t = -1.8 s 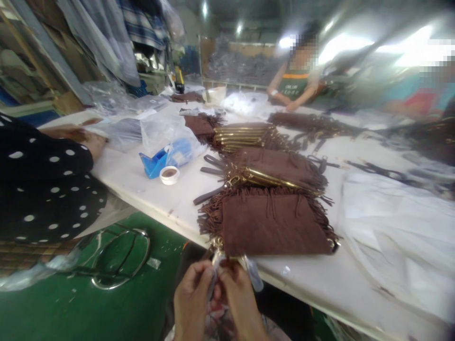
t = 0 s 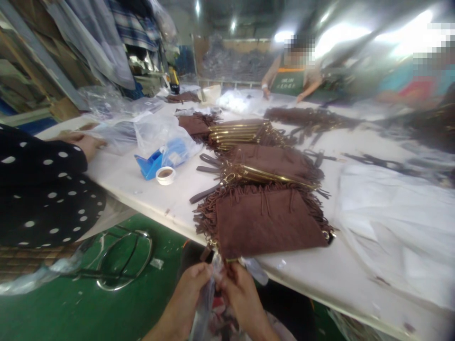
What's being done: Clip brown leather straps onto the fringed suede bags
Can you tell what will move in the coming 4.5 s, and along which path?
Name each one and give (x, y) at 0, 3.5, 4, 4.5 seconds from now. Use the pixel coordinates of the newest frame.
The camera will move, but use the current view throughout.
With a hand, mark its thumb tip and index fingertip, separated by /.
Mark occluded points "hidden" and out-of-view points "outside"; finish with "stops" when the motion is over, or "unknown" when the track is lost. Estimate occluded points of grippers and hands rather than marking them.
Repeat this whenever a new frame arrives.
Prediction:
strap in clear plastic sleeve: (206, 296) (206, 303) (194, 301) (198, 299)
left hand: (216, 266)/(217, 278) (216, 262)/(217, 270) (208, 264)/(209, 273) (209, 265)/(208, 271)

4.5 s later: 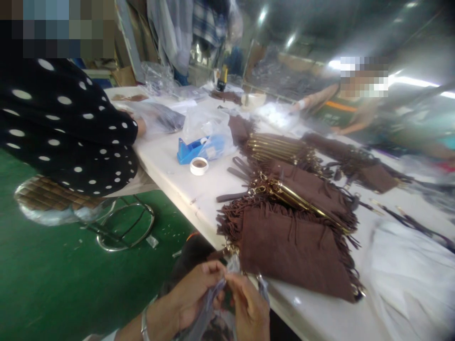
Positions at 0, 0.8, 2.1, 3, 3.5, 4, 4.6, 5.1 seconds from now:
strap in clear plastic sleeve: (210, 301) (218, 298) (214, 299) (211, 302) (212, 295) (217, 303) (217, 302) (222, 300)
right hand: (235, 288)/(226, 281) (234, 278)/(231, 257) (237, 283)/(236, 257) (236, 285)/(237, 260) (236, 291)/(241, 263) (235, 291)/(238, 261) (255, 315)/(252, 291) (219, 301)/(214, 285)

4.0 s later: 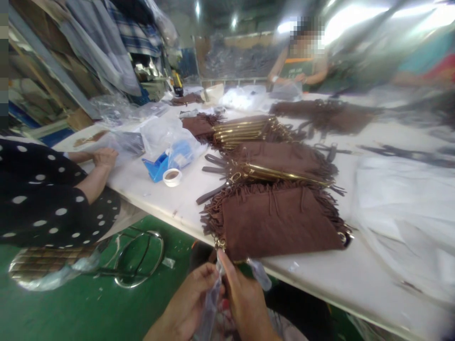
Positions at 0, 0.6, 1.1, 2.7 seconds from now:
strap in clear plastic sleeve: (211, 301) (212, 299) (218, 296) (221, 293)
left hand: (220, 275)/(218, 277) (224, 270)/(220, 269) (223, 273)/(219, 253) (215, 264)/(224, 270)
right hand: (230, 282)/(223, 254) (251, 297)/(247, 276) (212, 299)/(210, 285) (223, 306)/(213, 303)

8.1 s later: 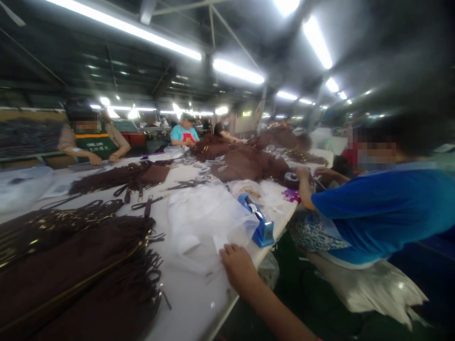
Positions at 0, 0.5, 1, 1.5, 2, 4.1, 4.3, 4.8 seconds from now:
right hand: (225, 258)/(218, 255) (233, 244)/(227, 243) (232, 255)/(222, 248) (229, 249)/(227, 251) (231, 242)/(231, 248) unknown

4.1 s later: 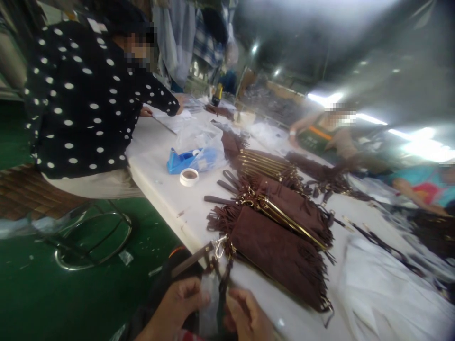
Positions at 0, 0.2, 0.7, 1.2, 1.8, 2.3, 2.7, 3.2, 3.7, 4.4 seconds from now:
small clear plastic sleeve: (209, 303) (210, 303) (221, 287) (222, 290) (234, 293) (218, 300) (213, 308) (182, 315) (186, 317) (204, 314)
brown leather pull strap: (225, 282) (229, 271) (233, 256) (249, 251) (250, 268) (230, 278) (229, 281) (213, 289) (213, 291) (225, 292)
left hand: (210, 296)/(202, 305) (214, 295)/(206, 298) (224, 286)/(220, 290) (222, 289)/(215, 295) (239, 288)/(239, 287) (222, 284)/(226, 288) (224, 294)/(229, 294) (183, 307)/(180, 315) (188, 309)/(186, 317) (208, 298)/(207, 310)
right hand: (232, 288)/(230, 290) (235, 274)/(233, 274) (247, 264)/(241, 254) (255, 262)/(252, 258) (255, 275)/(254, 279) (230, 288)/(226, 300) (224, 283)/(215, 291) (219, 284)/(218, 284) (219, 284)/(219, 284) (226, 298)/(221, 293)

